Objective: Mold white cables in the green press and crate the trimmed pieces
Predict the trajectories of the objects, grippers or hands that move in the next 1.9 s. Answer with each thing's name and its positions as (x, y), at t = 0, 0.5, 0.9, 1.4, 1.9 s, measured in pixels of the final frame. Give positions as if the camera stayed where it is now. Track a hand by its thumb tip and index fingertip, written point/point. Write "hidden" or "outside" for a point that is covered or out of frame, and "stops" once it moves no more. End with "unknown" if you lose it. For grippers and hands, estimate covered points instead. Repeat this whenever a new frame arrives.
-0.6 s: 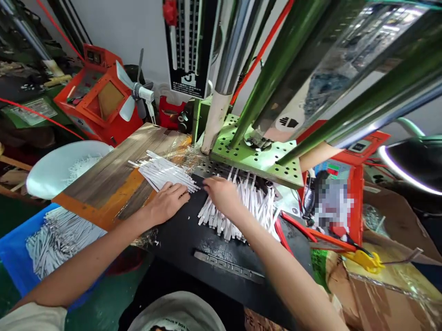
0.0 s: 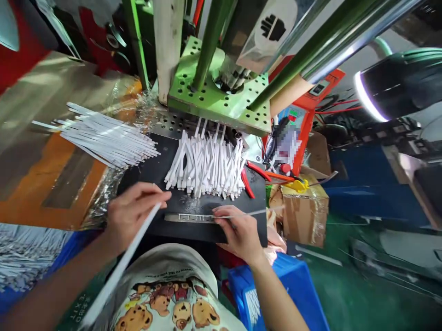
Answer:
slotted metal fixture bar: (196, 218) (205, 220) (200, 219) stops
white flat cable: (123, 264) (206, 239) (209, 248) stops
white flat cable: (242, 214) (235, 254) (229, 252) stops
left hand: (162, 203)/(171, 196) (197, 223)/(202, 221) (182, 210)/(186, 203) (138, 159)/(140, 162) (174, 210)/(182, 207)
right hand: (220, 216)/(215, 218) (216, 228)/(208, 226) (194, 195)/(185, 196) (175, 156)/(170, 159) (222, 227)/(218, 225)

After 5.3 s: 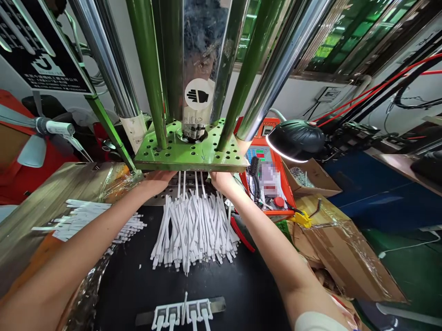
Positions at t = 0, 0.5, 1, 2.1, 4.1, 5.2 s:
slotted metal fixture bar: (182, 312) (182, 312) (182, 312) (182, 308) (174, 318) (174, 318)
white flat cable: (194, 321) (194, 321) (194, 321) (194, 321) (194, 321) (169, 283)
left hand: (175, 177)/(176, 171) (173, 187)/(178, 174) (104, 323)/(128, 295) (137, 324)/(148, 301) (60, 291)/(64, 285) (149, 273)/(150, 273)
right hand: (206, 166)/(202, 166) (210, 191)/(203, 183) (255, 316)/(246, 288) outside/(212, 304) (333, 318)/(327, 294) (192, 284)/(194, 295)

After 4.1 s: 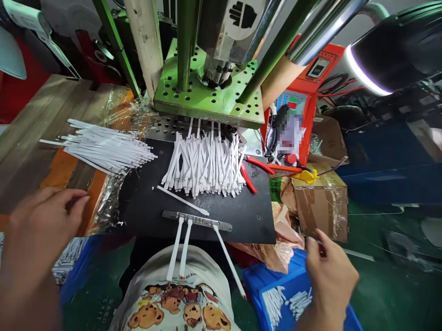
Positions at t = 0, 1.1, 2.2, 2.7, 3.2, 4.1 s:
slotted metal fixture bar: (197, 221) (197, 221) (182, 219) (196, 222) stops
white flat cable: (183, 200) (179, 203) (156, 166) (177, 201) hidden hidden
left hand: (85, 196)/(87, 193) (163, 193)/(163, 195) (136, 168)/(139, 169) (165, 213)/(174, 204) (106, 179)/(114, 179) (103, 183)/(106, 174)
right hand: (311, 240)/(312, 226) (199, 207)/(200, 214) (188, 204)/(184, 203) (178, 189)/(172, 180) (238, 177)/(235, 157) (183, 163)/(181, 162)

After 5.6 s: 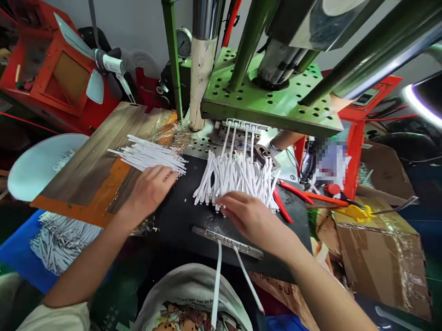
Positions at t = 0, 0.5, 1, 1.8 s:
white flat cable: hidden hidden (161, 238) (202, 224)
white flat cable: hidden hidden (309, 237) (279, 272)
right hand: (225, 208)/(215, 208) (189, 150)/(191, 162) (269, 242)/(264, 239) (253, 256)/(247, 251)

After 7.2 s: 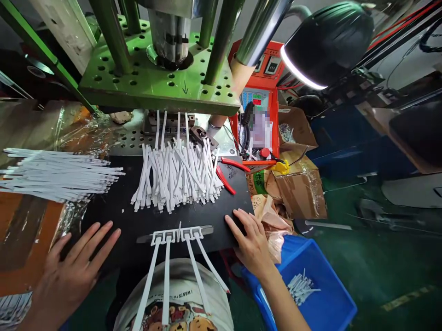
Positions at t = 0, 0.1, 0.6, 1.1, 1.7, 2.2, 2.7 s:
white plastic runner: (178, 230) (178, 230) (178, 230) (176, 228) (162, 222) (243, 217) hidden
left hand: (98, 253)/(120, 231) (98, 251)/(119, 231) (105, 251)/(120, 231) (142, 238)/(151, 240) (123, 213)/(134, 201) unknown
right hand: (243, 236)/(226, 216) (243, 237)/(227, 216) (236, 233)/(225, 216) (197, 221)/(187, 229) (189, 181)/(172, 181) (280, 217)/(270, 203) (248, 236)/(242, 225)

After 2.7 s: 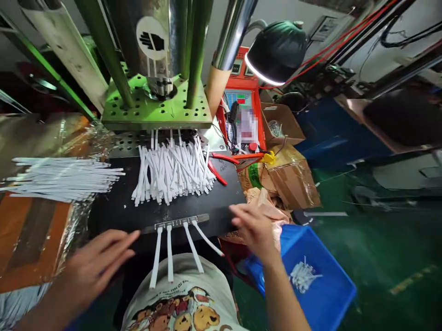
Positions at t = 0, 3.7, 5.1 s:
left hand: (125, 255)/(136, 234) (108, 303)/(119, 295) (129, 196)/(125, 191)
right hand: (239, 220)/(233, 210) (220, 210)/(216, 202) (187, 216)/(184, 218)

